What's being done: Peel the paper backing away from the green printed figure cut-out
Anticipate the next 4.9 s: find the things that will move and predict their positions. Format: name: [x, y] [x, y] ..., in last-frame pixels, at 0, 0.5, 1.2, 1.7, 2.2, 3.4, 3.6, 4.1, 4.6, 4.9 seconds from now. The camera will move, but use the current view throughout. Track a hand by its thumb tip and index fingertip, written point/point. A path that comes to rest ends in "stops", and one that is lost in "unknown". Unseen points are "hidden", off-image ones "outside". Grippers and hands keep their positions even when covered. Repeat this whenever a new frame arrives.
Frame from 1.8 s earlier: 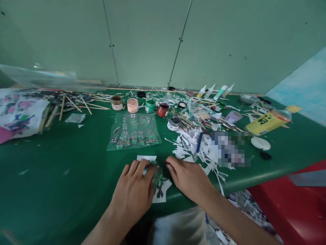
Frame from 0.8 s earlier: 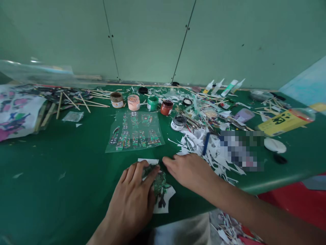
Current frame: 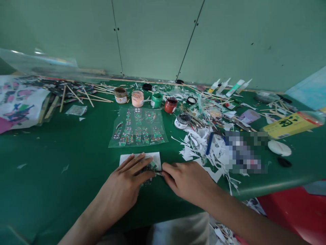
green printed figure cut-out with white paper backing: [149, 168] [150, 168] [150, 168] [151, 168] [150, 168] [151, 173] [152, 179] [159, 183] stops
left hand: [130, 178]/[156, 174] [131, 178]/[156, 174] [130, 178]/[155, 174] [138, 176]/[156, 173] [136, 178]/[157, 174] [143, 187]/[156, 175] [147, 189]/[157, 175] [156, 189]/[163, 173] stops
right hand: [165, 173]/[167, 176] [166, 172]/[168, 175] [172, 174]/[169, 175] [166, 169]/[166, 170] [164, 169]/[164, 169] [170, 175]/[167, 174] [169, 171]/[168, 172] [168, 169]/[171, 173] [169, 172]/[170, 174] [174, 172]/[168, 172]

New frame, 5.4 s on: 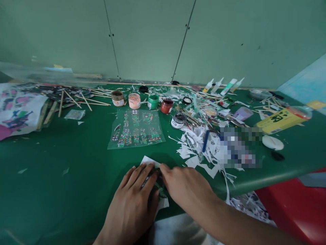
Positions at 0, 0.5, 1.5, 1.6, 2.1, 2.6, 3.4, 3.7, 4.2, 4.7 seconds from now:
green printed figure cut-out with white paper backing: [158, 182] [145, 170] [144, 164] [145, 164] [144, 164] [144, 165] [149, 178] [151, 178] [153, 177] [153, 176]
left hand: [154, 188]/[160, 171] [132, 181]/[152, 176] [134, 176]/[151, 178] [134, 176]/[151, 179] [133, 176]/[150, 179] [137, 175]/[150, 176] [146, 181]/[154, 175] [148, 183]/[155, 172] stops
right hand: [172, 175]/[167, 173] [170, 167]/[171, 170] [159, 174]/[162, 175] [158, 174]/[161, 174] [162, 176]/[160, 174] [172, 177]/[174, 179] [177, 161]/[175, 160] [164, 168]/[166, 171] stops

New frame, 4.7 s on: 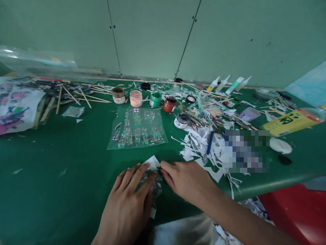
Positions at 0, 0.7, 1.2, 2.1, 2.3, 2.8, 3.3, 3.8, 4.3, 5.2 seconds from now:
green printed figure cut-out with white paper backing: [154, 179] [154, 180] [147, 177] [144, 169] [144, 169] [143, 169] [143, 168] [152, 180] stops
left hand: [149, 185]/[157, 173] [148, 185]/[156, 174] [134, 182]/[153, 176] [134, 176]/[148, 184] [134, 177]/[148, 184] [132, 178]/[147, 185] [131, 176]/[147, 180] [145, 185]/[155, 179] stops
right hand: [165, 171]/[165, 172] [169, 174]/[165, 173] [175, 173]/[176, 174] [160, 181]/[160, 181] [161, 181]/[161, 181] [165, 181]/[161, 182] [178, 182]/[179, 184] [166, 171]/[168, 172] [163, 170]/[162, 168] [163, 170]/[163, 169]

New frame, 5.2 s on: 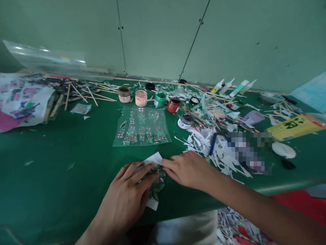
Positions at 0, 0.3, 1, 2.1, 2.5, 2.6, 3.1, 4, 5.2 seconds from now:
green printed figure cut-out with white paper backing: [155, 178] [155, 179] [155, 179] [150, 169] [151, 169] [151, 169] [151, 163] [159, 175] [159, 175]
left hand: [147, 181]/[160, 175] [146, 181]/[160, 174] [145, 182]/[160, 174] [138, 169]/[155, 179] [137, 169]/[154, 179] [136, 169]/[154, 179] [134, 167]/[152, 173] [154, 178]/[160, 168] [154, 177]/[162, 168]
right hand: [166, 168]/[166, 167] [168, 166]/[167, 167] [172, 173]/[169, 173] [164, 173]/[165, 173] [166, 174]/[166, 174] [170, 174]/[169, 173] [172, 186]/[166, 171] [172, 160]/[172, 161] [172, 166]/[169, 167]

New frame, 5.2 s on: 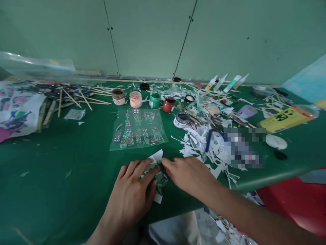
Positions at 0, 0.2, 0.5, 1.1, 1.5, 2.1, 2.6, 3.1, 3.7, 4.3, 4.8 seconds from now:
green printed figure cut-out with white paper backing: [158, 175] [158, 174] [158, 174] [153, 166] [153, 166] [154, 166] [153, 166] [161, 176] [161, 175] [161, 175] [155, 164]
left hand: [153, 178]/[160, 168] [152, 177]/[160, 168] [152, 178]/[160, 168] [136, 168]/[158, 170] [136, 170]/[158, 171] [137, 168]/[157, 171] [137, 168]/[155, 169] [156, 179]/[161, 168] [156, 179]/[162, 168] [157, 178]/[162, 167] [139, 167]/[159, 167]
right hand: [170, 166]/[168, 166] [172, 168]/[169, 168] [173, 168]/[169, 168] [169, 165]/[168, 165] [167, 166]/[166, 167] [186, 165]/[187, 167] [175, 179]/[168, 169] [173, 164]/[173, 166] [169, 163]/[168, 164] [173, 167]/[170, 168] [173, 163]/[175, 166]

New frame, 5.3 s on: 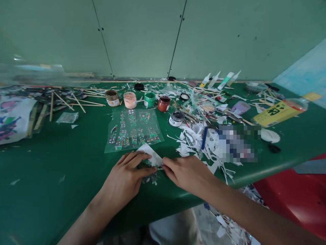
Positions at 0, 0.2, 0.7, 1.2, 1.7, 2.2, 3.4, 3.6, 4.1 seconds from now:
left hand: [135, 171]/[157, 171] [134, 171]/[157, 171] [135, 169]/[156, 170] [138, 168]/[153, 164] stops
right hand: [166, 166]/[167, 168] [166, 167]/[167, 168] [179, 170]/[177, 171] [170, 171]/[167, 166] [166, 160]/[166, 161] [162, 159]/[161, 160] [166, 162]/[160, 162] [167, 163]/[162, 163] [165, 165]/[161, 161]

